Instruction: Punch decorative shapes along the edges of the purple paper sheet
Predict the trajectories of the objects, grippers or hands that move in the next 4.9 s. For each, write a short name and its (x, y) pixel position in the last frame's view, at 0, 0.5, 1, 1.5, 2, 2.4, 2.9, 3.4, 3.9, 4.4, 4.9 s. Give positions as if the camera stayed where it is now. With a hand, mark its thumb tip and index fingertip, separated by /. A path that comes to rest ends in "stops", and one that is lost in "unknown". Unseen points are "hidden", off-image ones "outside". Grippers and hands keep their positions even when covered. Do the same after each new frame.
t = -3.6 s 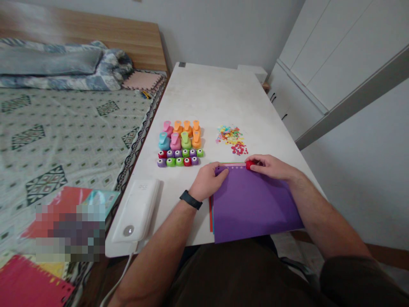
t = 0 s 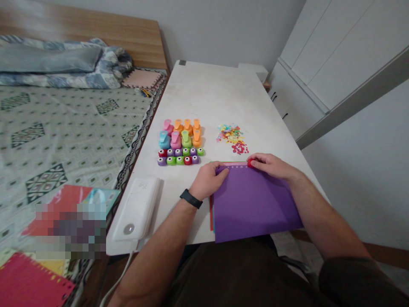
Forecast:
small red craft punch: (250, 162) (251, 163) (250, 165) (252, 163) (253, 162) (254, 158) (252, 155) (252, 152) (251, 151) (252, 148) (250, 145)
left hand: (228, 170)/(227, 171) (229, 170)/(228, 171) (229, 170)/(228, 171) (229, 170)/(228, 171) (229, 170)/(227, 172) (228, 169)/(228, 171) (230, 171)/(229, 167) (227, 168)/(228, 165) (228, 165)/(226, 160) (234, 162)/(235, 157) (238, 156)/(239, 152)
right hand: (251, 164)/(248, 165) (252, 167)/(248, 166) (251, 168)/(247, 167) (254, 165)/(249, 165) (255, 163)/(250, 164) (255, 157)/(251, 158) (254, 147)/(246, 155) (255, 145)/(247, 152) (254, 146)/(249, 152) (252, 142)/(254, 147) (250, 139)/(253, 144)

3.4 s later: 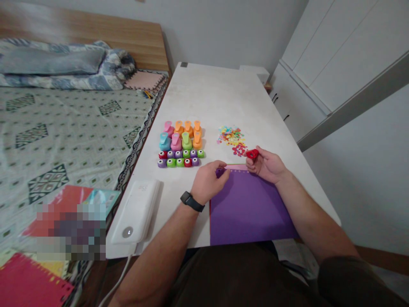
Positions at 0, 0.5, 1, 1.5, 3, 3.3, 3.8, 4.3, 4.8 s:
small red craft punch: (252, 154) (252, 154) (252, 150) (251, 147) (251, 147) (248, 149) (246, 152) (243, 153) (239, 153)
left hand: (228, 170)/(228, 167) (228, 168)/(226, 163) (235, 164)/(235, 160) (239, 159)/(240, 155) (239, 161)/(239, 156) (243, 161)/(240, 151) (246, 161)/(244, 151) (243, 161)/(241, 151) (239, 158)/(238, 151)
right hand: (256, 147)/(248, 155) (255, 148)/(250, 155) (253, 144)/(255, 149) (250, 141)/(254, 146) (252, 141)/(253, 148) (251, 144)/(250, 151) (247, 146)/(243, 156) stops

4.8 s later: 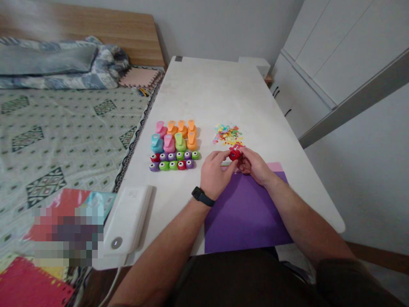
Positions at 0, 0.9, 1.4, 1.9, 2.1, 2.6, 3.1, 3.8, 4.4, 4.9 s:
small red craft punch: (235, 155) (235, 151) (235, 152) (236, 152) (239, 150) (242, 147) (241, 148) (237, 151) (233, 155) (246, 151)
left hand: (235, 161)/(234, 153) (232, 157)/(233, 156) (231, 157)/(233, 158) (231, 155)/(231, 157) (230, 154)/(230, 155) (232, 157)/(233, 155) (226, 155)/(225, 150) (236, 157)/(232, 152) (237, 157)/(234, 153) (233, 158)/(230, 152)
right hand: (242, 149)/(236, 157) (236, 156)/(233, 153) (235, 158)/(233, 153) (237, 156)/(233, 153) (239, 153)/(236, 151) (245, 148)/(241, 149) (244, 148)/(239, 150) (242, 150)/(237, 155) (239, 159)/(235, 148) (245, 150)/(244, 154)

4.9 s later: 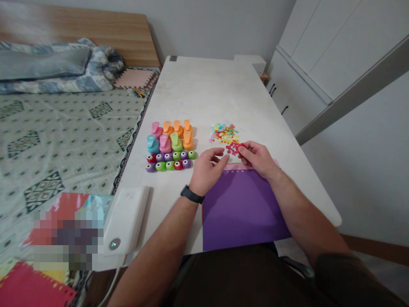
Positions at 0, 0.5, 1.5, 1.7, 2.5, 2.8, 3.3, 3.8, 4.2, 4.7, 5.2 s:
small red craft punch: (241, 148) (250, 141) (249, 143) (248, 143) (197, 160) (194, 163) stops
left hand: (228, 157)/(225, 151) (214, 172)/(211, 165) (215, 175)/(212, 178) (216, 175)/(212, 178) (217, 182)/(208, 189) (217, 183)/(207, 190) stops
right hand: (239, 148)/(239, 152) (249, 139)/(248, 143) (250, 143)/(248, 142) (248, 143)/(248, 140) (196, 164)/(197, 159) (190, 165)/(195, 159) (193, 167)/(195, 160) (195, 167)/(195, 160) (197, 159)/(197, 152) (161, 124)/(169, 120) (150, 128)/(159, 123)

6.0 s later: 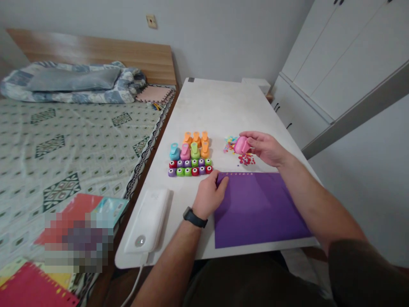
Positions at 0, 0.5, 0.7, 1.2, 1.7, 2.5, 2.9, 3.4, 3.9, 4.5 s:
purple paper sheet: (258, 206) (258, 206) (258, 205) (258, 206) (258, 208) (258, 208) (259, 207) (258, 206) (260, 206) (266, 209)
large pink lever punch: (242, 146) (261, 163) (260, 165) (260, 171) (260, 173) (259, 174) (261, 172) (260, 168) (266, 159) (268, 158)
left hand: (227, 179)/(224, 182) (227, 176)/(223, 180) (227, 176)/(223, 179) (227, 176)/(223, 179) (227, 175)/(223, 179) (228, 176)/(224, 178) (228, 176)/(224, 179) (228, 176)/(224, 180) (228, 177)/(224, 181) (247, 199)/(241, 202)
right hand: (248, 141)/(242, 137) (265, 159)/(258, 155) (264, 161)/(256, 157) (262, 167)/(254, 163) (262, 169)/(255, 165) (260, 170)/(255, 166) (260, 167)/(256, 165) (263, 163)/(258, 160) (270, 155)/(265, 152) (273, 153)/(268, 150)

